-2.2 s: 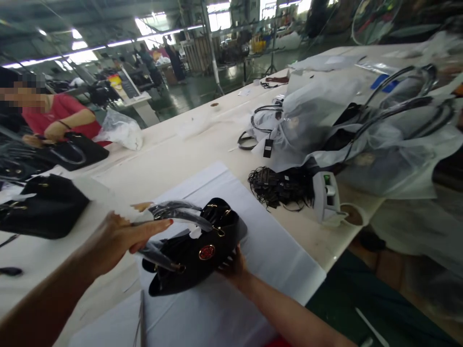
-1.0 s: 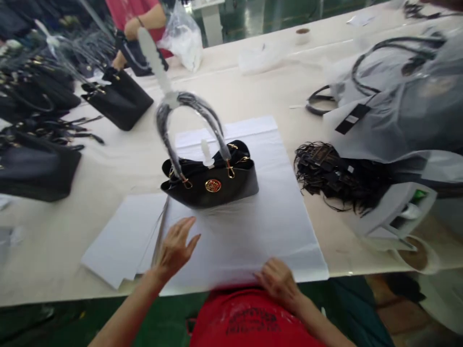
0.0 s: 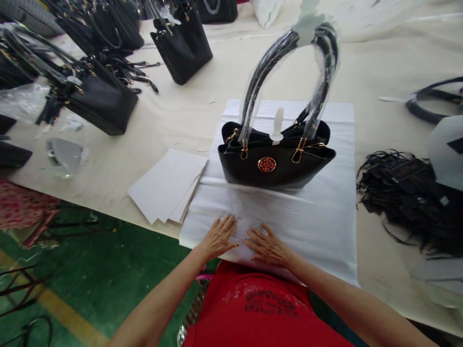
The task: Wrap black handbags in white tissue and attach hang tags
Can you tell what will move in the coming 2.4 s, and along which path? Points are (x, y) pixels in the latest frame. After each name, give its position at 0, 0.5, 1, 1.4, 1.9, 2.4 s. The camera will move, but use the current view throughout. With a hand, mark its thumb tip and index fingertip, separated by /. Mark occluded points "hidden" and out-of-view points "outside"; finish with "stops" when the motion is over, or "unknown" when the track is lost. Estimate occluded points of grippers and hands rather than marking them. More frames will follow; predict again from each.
translucent white tissue wrap: (279, 212) (272, 215) (272, 214) (277, 217) (276, 212) (276, 182)
left hand: (235, 246)/(235, 224) (235, 252)/(239, 242) (238, 248)/(239, 247) (250, 205)/(248, 209) (272, 167)/(285, 138) (290, 134)/(295, 132)
right hand: (253, 260)/(242, 245) (253, 241)/(247, 229) (251, 236)/(246, 228) (261, 213)/(255, 204) (278, 159)/(275, 167) (275, 122)/(269, 122)

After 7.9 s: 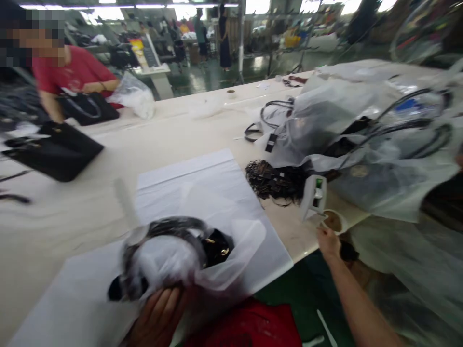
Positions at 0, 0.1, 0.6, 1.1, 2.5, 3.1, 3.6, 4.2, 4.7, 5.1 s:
black handbag with gold emblem: (174, 265) (183, 264) (190, 261) (185, 257) hidden (187, 205) stops
translucent white tissue wrap: (199, 260) (205, 263) (198, 267) (187, 260) hidden (187, 219) stops
black hang tag with string: hidden hidden hidden hidden hidden (288, 178) (282, 184) (266, 227) (261, 229) (259, 232)
left hand: (170, 313)/(191, 294) (168, 316)/(193, 295) (168, 330)/(184, 303) (166, 327)/(179, 294) unknown
right hand: (318, 229)/(317, 233) (315, 235)/(316, 238) (174, 296)/(180, 305) (186, 282)/(192, 291) (284, 198)/(284, 196) (293, 166)/(295, 171) (290, 181)/(290, 185) (270, 188)/(272, 190) (263, 197)/(266, 199) (264, 198)/(266, 200)

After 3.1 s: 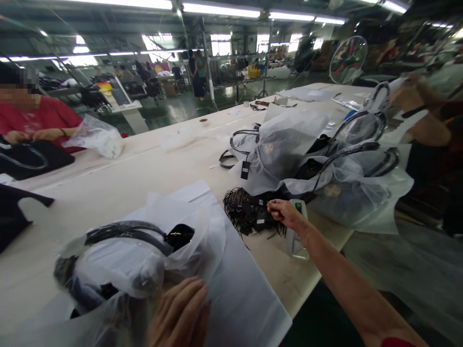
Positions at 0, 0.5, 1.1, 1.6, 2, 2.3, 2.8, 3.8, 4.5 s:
black handbag with gold emblem: (134, 275) (134, 275) (134, 275) (134, 275) (134, 275) (134, 275) (134, 275) (139, 289) (144, 285)
translucent white tissue wrap: (148, 284) (148, 284) (148, 284) (148, 284) (148, 284) (148, 284) (148, 284) (163, 285) (165, 283)
black hang tag with string: (263, 216) (253, 237) (237, 314) (232, 319) (230, 325) (232, 326) (230, 328) outside hidden
left hand: (199, 304)/(207, 293) (251, 243)/(257, 241) (239, 283)/(242, 284) (231, 283)/(235, 284) (229, 283)/(232, 288) (232, 286)/(233, 290) (227, 285)/(229, 292) (91, 337)/(74, 317) (91, 316)/(109, 299)
right hand: (266, 203)/(270, 206) (257, 241)/(261, 241) (235, 254)/(241, 251) (229, 268)/(236, 265) (230, 269)/(236, 267) (230, 272)/(236, 269) (227, 268)/(231, 272) (158, 321)/(169, 314) unknown

